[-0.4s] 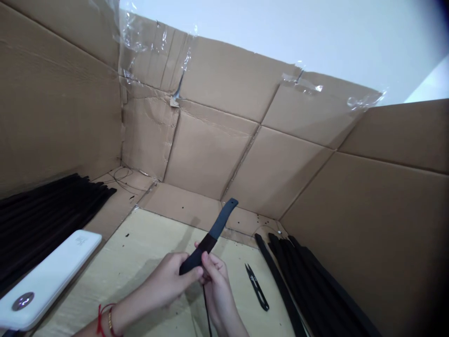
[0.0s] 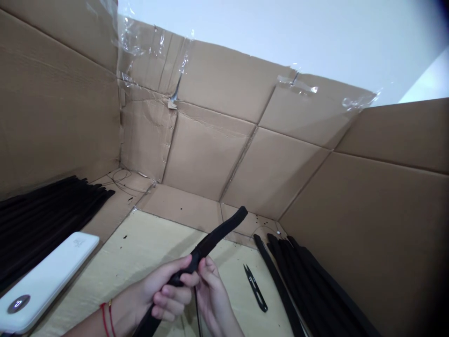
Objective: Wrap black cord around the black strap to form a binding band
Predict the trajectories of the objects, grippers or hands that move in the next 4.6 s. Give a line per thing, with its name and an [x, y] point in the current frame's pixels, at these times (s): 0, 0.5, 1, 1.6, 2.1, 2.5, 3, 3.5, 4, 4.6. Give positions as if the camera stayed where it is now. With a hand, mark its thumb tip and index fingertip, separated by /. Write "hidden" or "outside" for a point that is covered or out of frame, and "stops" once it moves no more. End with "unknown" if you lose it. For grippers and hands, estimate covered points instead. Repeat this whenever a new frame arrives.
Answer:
curved black strap: [189, 267] [188, 274] [190, 267] [192, 264] [191, 269] [195, 257] [196, 255] [199, 260] [196, 265] [193, 258]
thin black cord: [196, 292] [197, 304] [205, 294] [206, 293] [202, 293] [205, 291] [206, 290] [209, 291] [207, 296] [208, 289]
left hand: [195, 258]/[184, 279] [189, 255]/[172, 290] [202, 264]/[192, 275] [201, 264]/[195, 274] [195, 252]/[189, 285] [197, 258]/[186, 275] [196, 266]/[186, 265] [200, 267]/[192, 283] [203, 269]/[192, 286] [195, 263]/[187, 275]
right hand: [202, 256]/[199, 257] [200, 269]/[193, 265] [202, 254]/[195, 252] [207, 250]/[210, 270] [208, 256]/[201, 257] [209, 249]/[202, 251] [212, 247]/[211, 267] [210, 249]/[207, 261] [211, 252]/[197, 247] [214, 250]/[209, 256]

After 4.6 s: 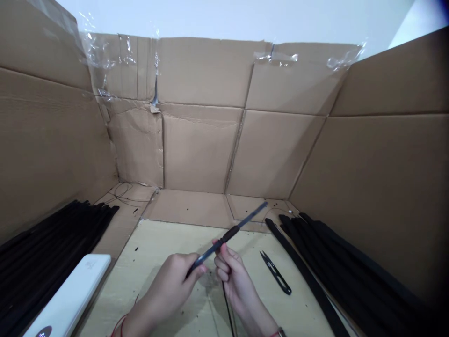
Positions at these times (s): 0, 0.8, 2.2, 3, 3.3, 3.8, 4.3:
curved black strap: [203, 257] [207, 265] [203, 257] [206, 268] [206, 261] [206, 256] [205, 256]
thin black cord: [224, 286] [221, 291] [219, 289] [219, 296] [220, 292] stops
left hand: [206, 262]/[201, 276] [215, 272]/[210, 289] [211, 268]/[200, 273] [202, 251]/[214, 273] [216, 272]/[208, 276] [215, 270]/[208, 266] [211, 262]/[205, 277]
right hand: [222, 245]/[219, 251] [215, 245]/[218, 258] [214, 247]/[216, 260] [218, 254]/[208, 250] [213, 250]/[205, 250] [211, 250]/[218, 267] [208, 252]/[205, 262]

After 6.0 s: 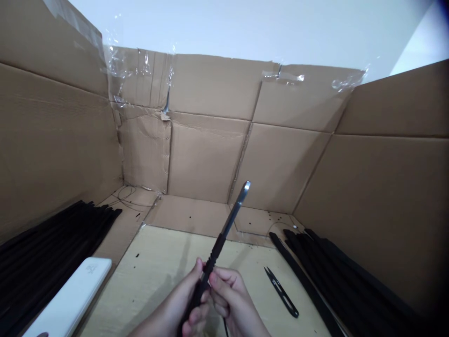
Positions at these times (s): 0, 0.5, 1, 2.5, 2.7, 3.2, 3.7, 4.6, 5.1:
curved black strap: [206, 274] [210, 274] [209, 269] [200, 282] [199, 284] [206, 292] [204, 290] [206, 291] [201, 288]
thin black cord: [224, 320] [227, 310] [224, 312] [227, 324] [228, 321] [233, 328] [229, 326] stops
left hand: [202, 251]/[208, 297] [211, 261]/[218, 290] [213, 268]/[210, 288] [202, 260]/[204, 300] [202, 261]/[202, 299] [203, 262]/[205, 317] [202, 262]/[201, 321] [206, 263]/[202, 320] [199, 261]/[187, 315]
right hand: [211, 269]/[207, 285] [214, 261]/[218, 283] [214, 266]/[208, 275] [205, 274]/[199, 285] [206, 273]/[204, 285] [215, 273]/[217, 284] [212, 272]/[213, 283] [216, 270]/[217, 282] [213, 274]/[208, 281]

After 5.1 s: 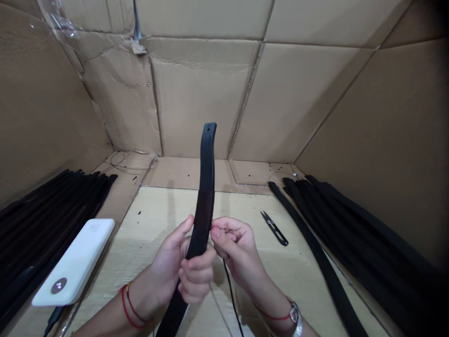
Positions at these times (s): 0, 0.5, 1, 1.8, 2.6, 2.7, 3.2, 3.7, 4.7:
curved black strap: [199, 239] [202, 247] [203, 232] [216, 223] [220, 221] [219, 214] stops
thin black cord: [226, 267] [223, 269] [227, 255] [234, 248] [241, 242] [240, 242] [239, 244] [244, 244] [239, 245]
left hand: [196, 216]/[186, 262] [201, 227]/[184, 285] [210, 217]/[211, 240] [223, 238]/[218, 245] [226, 254]/[202, 250] [213, 237]/[199, 239] [211, 232]/[197, 235] [218, 235]/[202, 244] [216, 227]/[206, 239]
right hand: [210, 227]/[207, 231] [205, 238]/[195, 228] [208, 217]/[212, 222] [227, 206]/[222, 203] [236, 201]/[239, 209] [237, 200]/[243, 214] [234, 202]/[227, 200] [237, 201]/[242, 214] [235, 202]/[224, 199]

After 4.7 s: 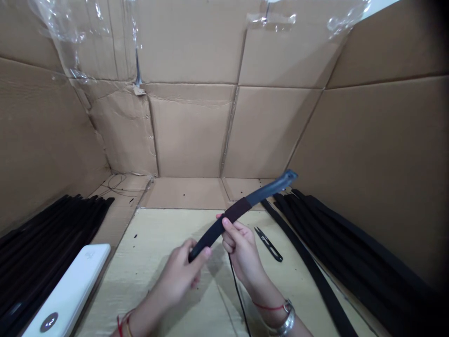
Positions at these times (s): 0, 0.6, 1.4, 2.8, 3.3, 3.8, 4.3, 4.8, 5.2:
curved black strap: [213, 233] [212, 237] [211, 239] [204, 223] [214, 241] [211, 235] [213, 232] [214, 234] [215, 241]
left hand: [208, 244]/[200, 258] [207, 249]/[201, 259] [200, 237]/[204, 272] [181, 245]/[182, 243] [212, 255]/[208, 275] [206, 250]/[189, 259] [203, 247]/[193, 253] [201, 255]/[197, 257] [212, 270]/[204, 272]
right hand: [224, 218]/[215, 217] [223, 218]/[222, 224] [223, 221]/[213, 221] [218, 224]/[219, 233] [218, 223]/[221, 227] [219, 222]/[214, 223] [221, 218]/[226, 230] [220, 219]/[230, 233] [222, 221]/[228, 233]

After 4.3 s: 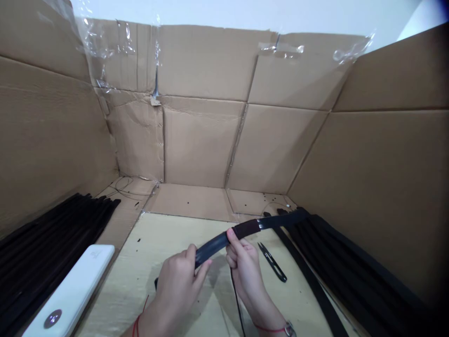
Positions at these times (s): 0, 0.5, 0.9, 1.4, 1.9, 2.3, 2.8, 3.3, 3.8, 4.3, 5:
curved black strap: [217, 243] [218, 245] [220, 252] [220, 253] [223, 259] [220, 252] [218, 252] [213, 254] [210, 254] [211, 257] [208, 257]
thin black cord: [232, 274] [234, 272] [236, 274] [235, 275] [236, 283] [234, 286] [232, 282] [225, 284] [226, 286] [229, 283] [225, 284]
left hand: [207, 258]/[197, 263] [204, 265]/[200, 267] [216, 282]/[207, 284] [220, 280]/[208, 292] [220, 298]/[212, 295] [213, 282]/[201, 298] [214, 262]/[209, 288] [220, 278]/[204, 289] [212, 265]/[202, 281] [211, 258]/[208, 285] [211, 255]/[205, 280]
right hand: [227, 230]/[230, 242] [227, 230]/[234, 246] [229, 232]/[232, 245] [226, 234]/[227, 244] [234, 239]/[229, 246] [229, 242]/[214, 236] [224, 237]/[212, 236] [221, 240]/[214, 245] [220, 243]/[211, 244] [218, 240]/[218, 254] [214, 242]/[216, 254]

